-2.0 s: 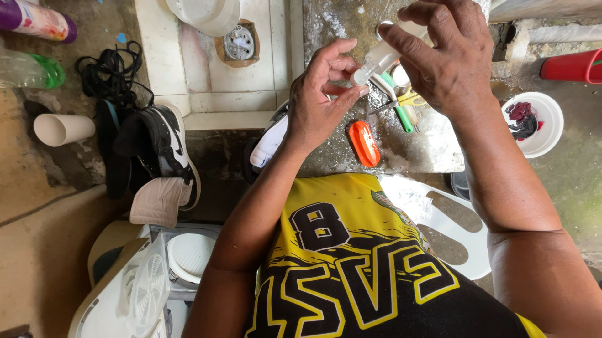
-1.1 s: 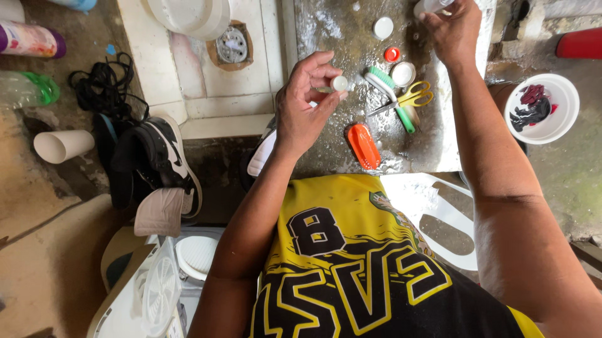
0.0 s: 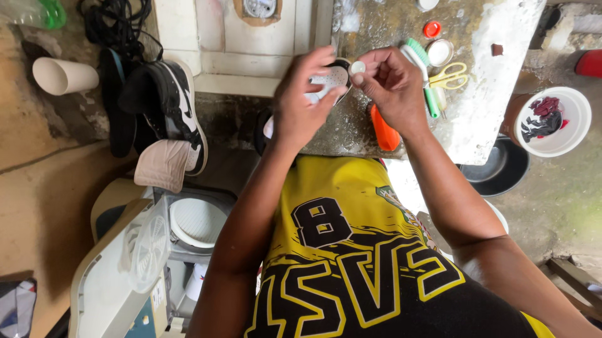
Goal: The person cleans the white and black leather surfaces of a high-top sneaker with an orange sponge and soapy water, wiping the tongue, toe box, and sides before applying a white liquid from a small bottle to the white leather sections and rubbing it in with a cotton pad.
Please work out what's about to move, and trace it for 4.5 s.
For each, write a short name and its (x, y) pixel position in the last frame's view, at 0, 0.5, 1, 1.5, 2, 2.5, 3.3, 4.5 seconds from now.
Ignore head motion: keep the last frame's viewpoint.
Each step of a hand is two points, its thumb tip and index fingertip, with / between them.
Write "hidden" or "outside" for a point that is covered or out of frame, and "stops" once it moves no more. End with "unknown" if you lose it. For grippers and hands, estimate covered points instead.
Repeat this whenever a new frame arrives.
small white bottle cap: (357, 68) (350, 75) (351, 74) (337, 81) (317, 87) (316, 85) (318, 95) (386, 2)
black and white high-top sneaker: (296, 103) (301, 101) (310, 100) (310, 93) (307, 90) (307, 89) (309, 98) (324, 86)
left hand: (339, 88)/(326, 50) (287, 137)/(264, 129) (291, 108)/(292, 118) (278, 66)/(316, 72) (278, 64)/(319, 71) (277, 62)/(324, 70) (283, 64)/(323, 75) (272, 62)/(323, 71)
right hand: (356, 76)/(362, 64) (352, 85)/(354, 70) (350, 85)/(345, 69) (337, 95)/(334, 78) (320, 100)/(316, 84) (319, 97)/(314, 85) (322, 100)/(320, 84) (414, 25)/(413, 18)

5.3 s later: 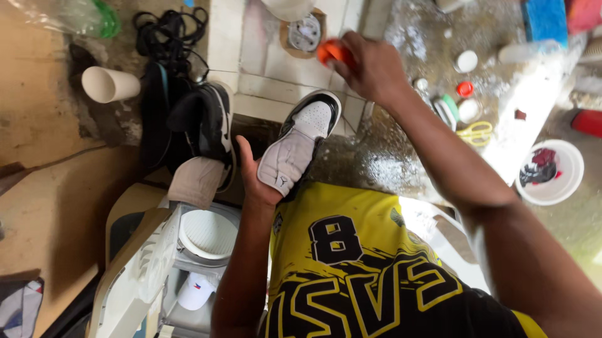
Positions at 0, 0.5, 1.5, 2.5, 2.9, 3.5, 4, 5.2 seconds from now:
black and white high-top sneaker: (298, 146) (285, 122) (296, 123) (298, 116) (293, 129) (303, 117) (309, 121) (309, 126)
orange scrub brush: (335, 54) (326, 74) (311, 104) (267, 152) (296, 113) (288, 154) (297, 149) (356, 92)
left hand: (239, 136)/(298, 131) (232, 122)/(291, 107) (249, 108)/(310, 104) (248, 105)/(292, 114) (250, 105)/(300, 112) (251, 90)/(316, 91) (251, 100)/(312, 117) (281, 125)/(302, 121)
right hand: (332, 60)/(342, 44) (289, 48)/(297, 34) (316, 121)/(307, 106) (282, 142)/(290, 137) (291, 149)/(281, 129) (304, 159)/(291, 152) (299, 164)/(295, 153) (340, 102)/(341, 102)

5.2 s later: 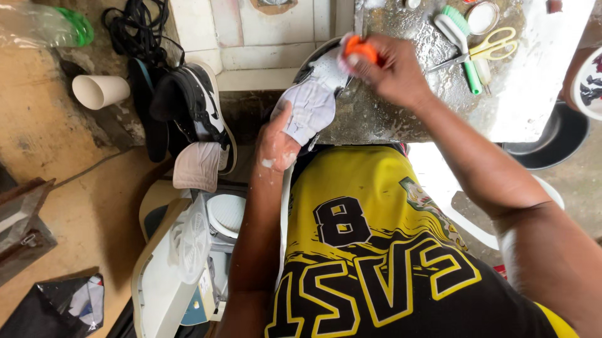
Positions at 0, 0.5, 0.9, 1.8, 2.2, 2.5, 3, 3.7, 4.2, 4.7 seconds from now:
black and white high-top sneaker: (315, 96) (318, 92) (318, 94) (312, 108) (308, 104) (311, 93) (311, 85) (311, 96) (305, 92) (302, 91)
orange scrub brush: (360, 52) (305, 141) (307, 143) (313, 71) (298, 78) (324, 97) (319, 87) (377, 39) (343, 63) (313, 60)
left hand: (283, 102)/(307, 91) (276, 91)/(308, 92) (273, 95)/(310, 88) (309, 130)/(307, 105) (287, 114)/(300, 106) (281, 106)/(302, 89) (287, 105)/(299, 90) (248, 101)/(295, 87) (258, 81)/(298, 66) (255, 80)/(290, 87)
right hand: (346, 64)/(347, 63) (312, 159)/(309, 147) (314, 148)/(315, 133) (301, 93)/(307, 73) (298, 96)/(298, 77) (316, 117)/(323, 101) (313, 107)/(312, 100) (362, 46)/(369, 39) (336, 76)/(343, 60) (314, 77)/(321, 57)

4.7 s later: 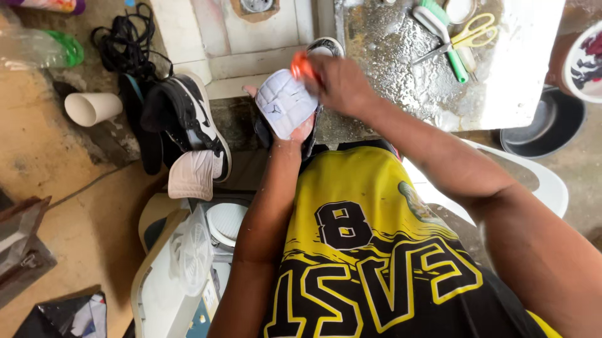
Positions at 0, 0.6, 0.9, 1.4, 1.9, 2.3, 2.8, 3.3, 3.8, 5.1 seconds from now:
black and white high-top sneaker: (295, 97) (297, 107) (304, 103) (305, 104) (307, 105) (304, 107) (270, 136) (273, 135) (264, 158) (291, 111)
orange scrub brush: (303, 67) (319, 38) (346, 70) (312, 71) (356, 32) (370, 26) (315, 83) (296, 116) (285, 120) (299, 123)
left hand: (249, 90)/(282, 95) (252, 83)/(308, 64) (261, 79)/(323, 60) (260, 76)/(321, 59) (264, 77)/(323, 65) (263, 85)/(319, 71) (338, 138)/(315, 106) (339, 135)/(313, 104) (338, 162)/(313, 121) (319, 172)/(308, 147)
right hand: (305, 83)/(311, 62) (313, 58)/(324, 35) (332, 81)/(342, 64) (321, 80)/(329, 67) (341, 59)/(353, 47) (359, 39)/(372, 38) (298, 108)/(298, 97) (290, 137)/(298, 124) (296, 131)/(293, 118) (298, 148)/(297, 128)

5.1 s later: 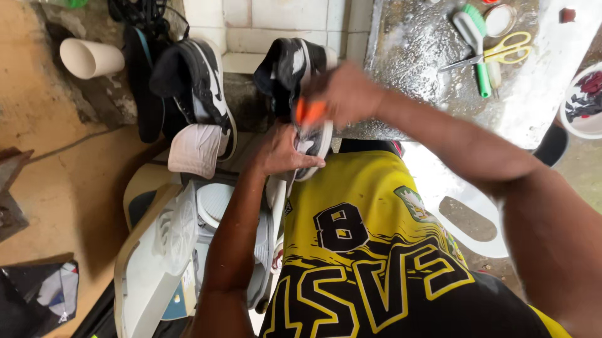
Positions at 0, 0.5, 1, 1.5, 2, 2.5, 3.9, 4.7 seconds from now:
black and white high-top sneaker: (301, 99) (299, 102) (310, 111) (309, 110) (302, 131) (303, 125) (309, 97) (321, 105)
orange scrub brush: (310, 111) (307, 113) (305, 118) (303, 122) (302, 127) (329, 81) hidden (336, 61)
left hand: (322, 164)/(312, 138) (324, 161)/(309, 124) (325, 160)/(312, 125) (322, 152)/(308, 112) (278, 132)/(305, 117) (278, 126)/(294, 119) (306, 104)/(303, 101) (325, 116)/(314, 86)
right hand: (307, 136)/(307, 116) (313, 120)/(310, 106) unknown

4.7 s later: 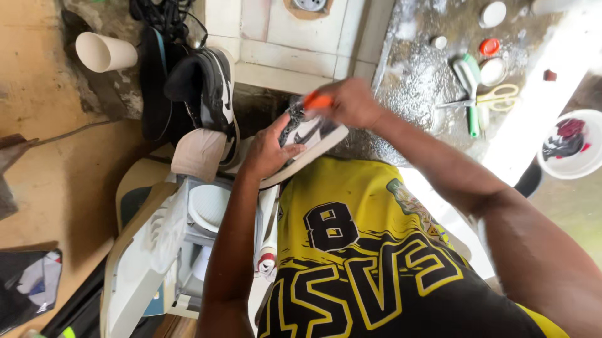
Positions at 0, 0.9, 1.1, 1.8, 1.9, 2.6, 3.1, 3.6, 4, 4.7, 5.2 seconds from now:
black and white high-top sneaker: (303, 139) (290, 136) (291, 127) (294, 132) (294, 132) (304, 135) (300, 137) (299, 132) (303, 132) (305, 128) (298, 126)
orange scrub brush: (318, 101) (294, 142) (319, 122) (325, 116) (327, 112) (354, 88) (338, 103) (336, 120) (336, 105) (349, 96) (308, 127)
left hand: (305, 150)/(297, 120) (269, 107)/(288, 99) (266, 104)/(290, 102) (269, 104)/(290, 101) (273, 105)/(290, 102) (300, 140)/(299, 111) (305, 137)/(302, 119) (300, 108)/(300, 108) (294, 98)/(297, 104) (290, 92)/(292, 108) (300, 92)/(302, 106)
right hand: (303, 115)/(305, 102) (296, 151)/(298, 135) (302, 136)/(306, 122) (313, 124)/(320, 113) (315, 132)/(320, 120) (339, 96)/(345, 88) (322, 112)/(327, 101) (324, 133)/(323, 125) (320, 126)/(322, 112) (330, 112)/(338, 101) (317, 138)/(311, 122)

